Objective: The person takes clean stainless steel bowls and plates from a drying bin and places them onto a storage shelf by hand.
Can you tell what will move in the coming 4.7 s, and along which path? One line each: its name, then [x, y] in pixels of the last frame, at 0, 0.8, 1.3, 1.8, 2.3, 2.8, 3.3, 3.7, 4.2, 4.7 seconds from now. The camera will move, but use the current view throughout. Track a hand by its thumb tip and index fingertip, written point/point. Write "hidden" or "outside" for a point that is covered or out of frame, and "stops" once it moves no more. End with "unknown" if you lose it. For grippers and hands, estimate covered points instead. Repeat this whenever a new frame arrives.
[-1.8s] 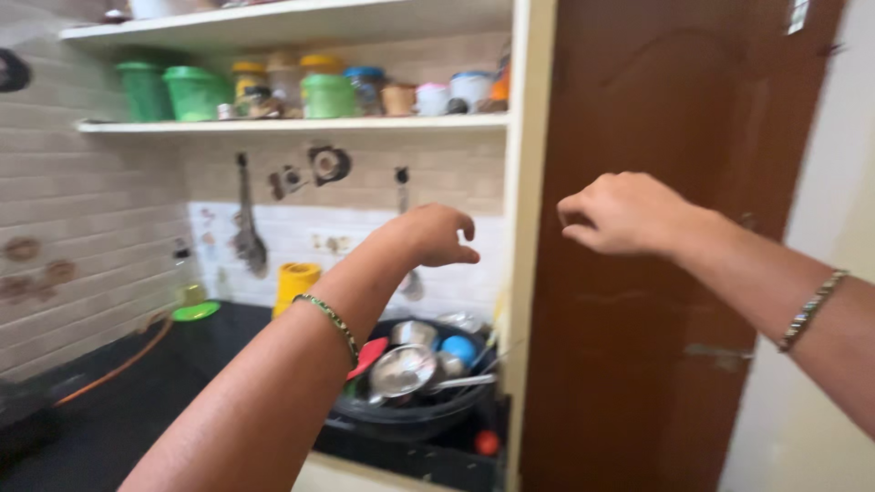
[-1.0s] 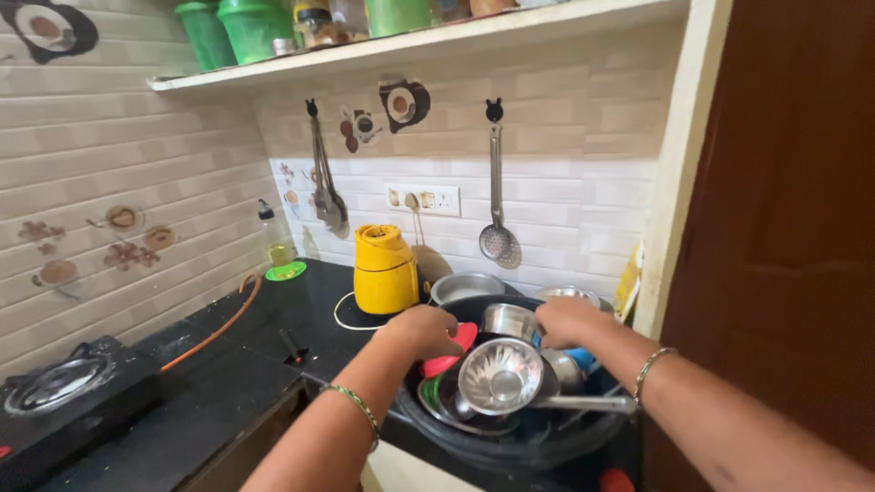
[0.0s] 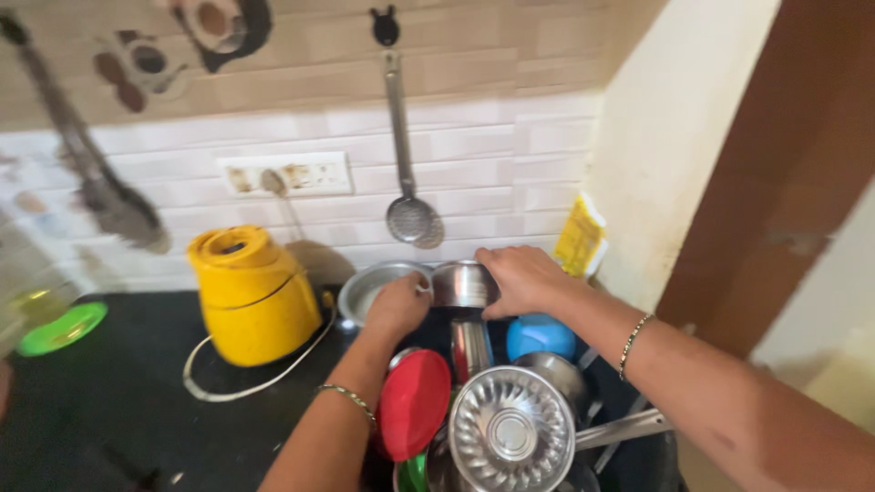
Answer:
wide straight-sided steel bowl: [462, 286] [580, 244] outside hidden hidden hidden hidden hidden hidden hidden
left hand: [426, 294]/[423, 284] [521, 191]/[522, 222] outside unknown
right hand: [490, 317]/[487, 264] [605, 308]/[653, 252] outside unknown

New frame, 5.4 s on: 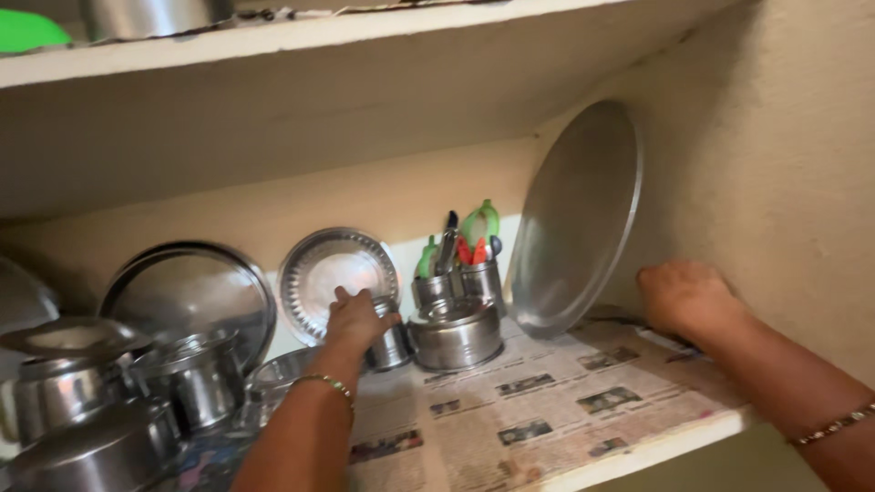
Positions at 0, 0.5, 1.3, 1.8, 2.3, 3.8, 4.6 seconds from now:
small steel tumbler: [386, 335] [352, 310] [321, 280] [335, 290] [373, 317] [396, 320] [395, 326]
shallow embossed steel bowl: [280, 385] [280, 385] [280, 385] [280, 385] [280, 385] [280, 385] [335, 375]
left hand: [399, 318]/[368, 301] [366, 294]/[328, 277] [333, 254]/[291, 244] [351, 270]/[309, 248] [390, 302]/[364, 285] [378, 343]/[367, 309] [348, 394]/[300, 372]
right hand: [659, 297]/[655, 291] [641, 310]/[649, 299] [454, 327]/[471, 295] [443, 351]/[460, 294] [455, 344]/[464, 300] [437, 351]/[452, 311] [425, 351]/[442, 316]

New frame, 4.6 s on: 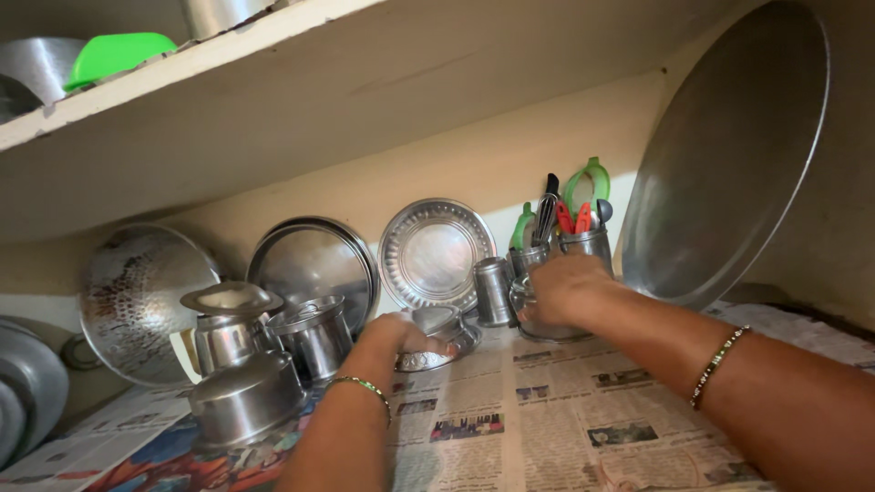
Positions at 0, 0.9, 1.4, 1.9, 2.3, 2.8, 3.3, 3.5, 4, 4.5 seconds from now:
steel cup with flared rim: [314, 339] [324, 352] [329, 340] [353, 332] [343, 326] stops
small rimmed steel pot: [247, 398] [247, 398] [247, 398] [247, 398] [246, 407] [281, 390] stops
steel kettle with white handle: [234, 332] [234, 332] [234, 332] [234, 332] [234, 332] [234, 332] [244, 332] [243, 331] [262, 326] [265, 318]
left hand: [449, 356]/[408, 333] [373, 313]/[348, 321] [338, 324]/[275, 295] [364, 335]/[331, 313] [289, 366]/[258, 357] [255, 308]/[221, 331] [229, 336]/[209, 364] [229, 318]/[196, 337] [216, 312]/[213, 335] [243, 324]/[248, 344]
right hand: [523, 320]/[543, 284] [518, 314]/[549, 287] [524, 312]/[549, 282] [529, 316]/[555, 288] [530, 318]/[558, 291] [541, 314]/[563, 289] [551, 307]/[577, 278] [547, 305]/[573, 281] [535, 300]/[569, 279] [524, 285]/[559, 266]

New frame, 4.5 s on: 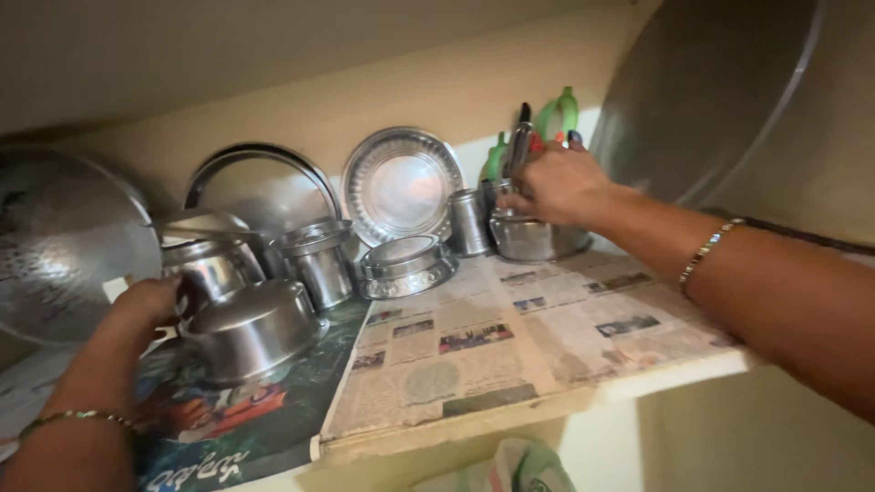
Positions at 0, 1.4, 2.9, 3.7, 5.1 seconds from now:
small rimmed steel pot: [253, 331] [76, 347] [160, 335] [124, 341] hidden
steel kettle with white handle: [208, 267] [231, 278] [231, 278] [231, 278] hidden
left hand: [181, 275]/[189, 298] [62, 344]/[22, 333] [115, 318]/[115, 319] [78, 360]/[73, 358] unknown
right hand: [504, 209]/[534, 191] [249, 297]/[276, 281] [245, 329]/[270, 306] [225, 287]/[238, 277] unknown

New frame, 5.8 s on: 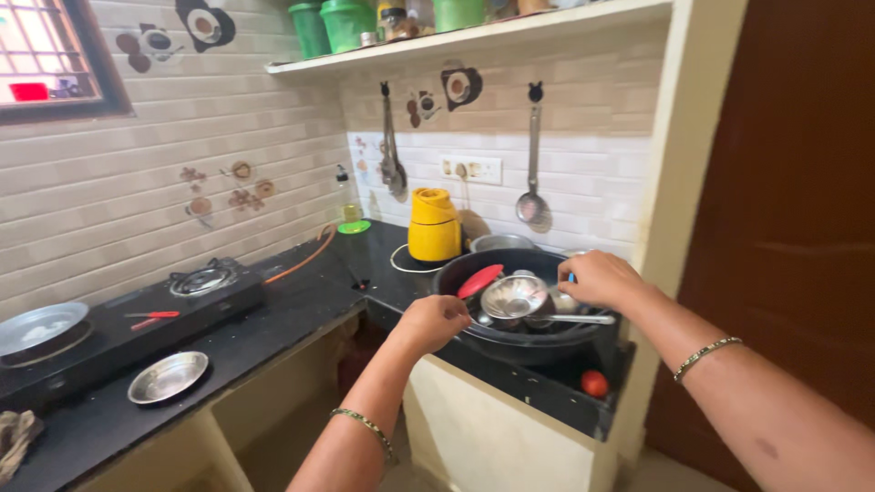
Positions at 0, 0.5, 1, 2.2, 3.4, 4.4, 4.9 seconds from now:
rounded flat-bottomed steel bowl: [565, 301] [553, 302] [562, 300] [527, 245] [541, 243] [535, 224] [518, 224]
small steel container: hidden hidden hidden hidden [542, 231] [530, 207] [559, 277]
left hand: [467, 321]/[464, 314] [483, 282]/[481, 278] [506, 278]/[508, 280] [535, 251]/[546, 225] [526, 228]/[540, 245] [521, 224]/[534, 231] [492, 215]/[509, 221]
right hand: [564, 291]/[564, 285] [550, 312]/[562, 300] [559, 298]/[582, 274] [531, 257]/[523, 228] [539, 246]/[576, 235] [532, 230]/[550, 222] [573, 283]/[583, 273]

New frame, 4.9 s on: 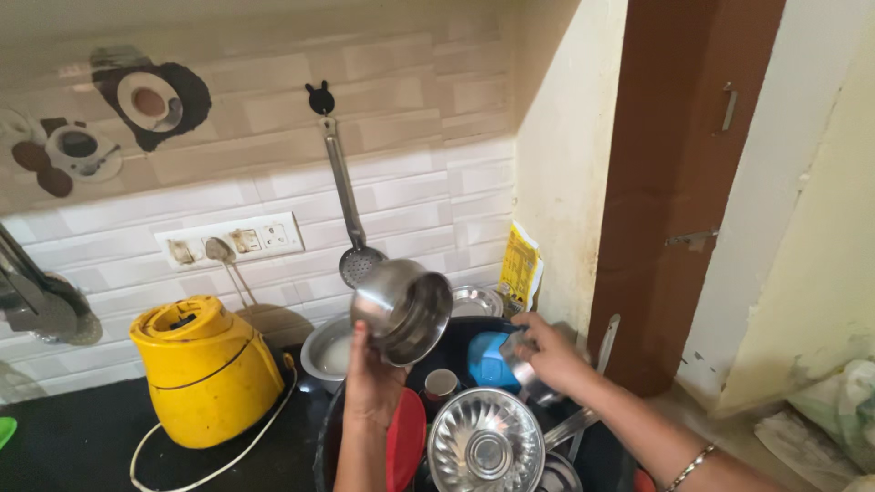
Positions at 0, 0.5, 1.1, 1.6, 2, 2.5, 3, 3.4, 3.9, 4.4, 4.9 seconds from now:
rounded flat-bottomed steel bowl: [402, 310] [445, 316] [480, 330] [719, 299] outside hidden hidden hidden outside outside outside
small steel container: [536, 364] [511, 399] [511, 399] hidden hidden hidden hidden hidden hidden hidden hidden
left hand: [364, 323]/[375, 309] [447, 330]/[410, 305] [495, 361]/[451, 312] [687, 353]/[650, 261] outside unknown
right hand: [516, 346]/[511, 323] [561, 417]/[561, 419] [538, 348]/[546, 267] [671, 362]/[696, 243] outside unknown

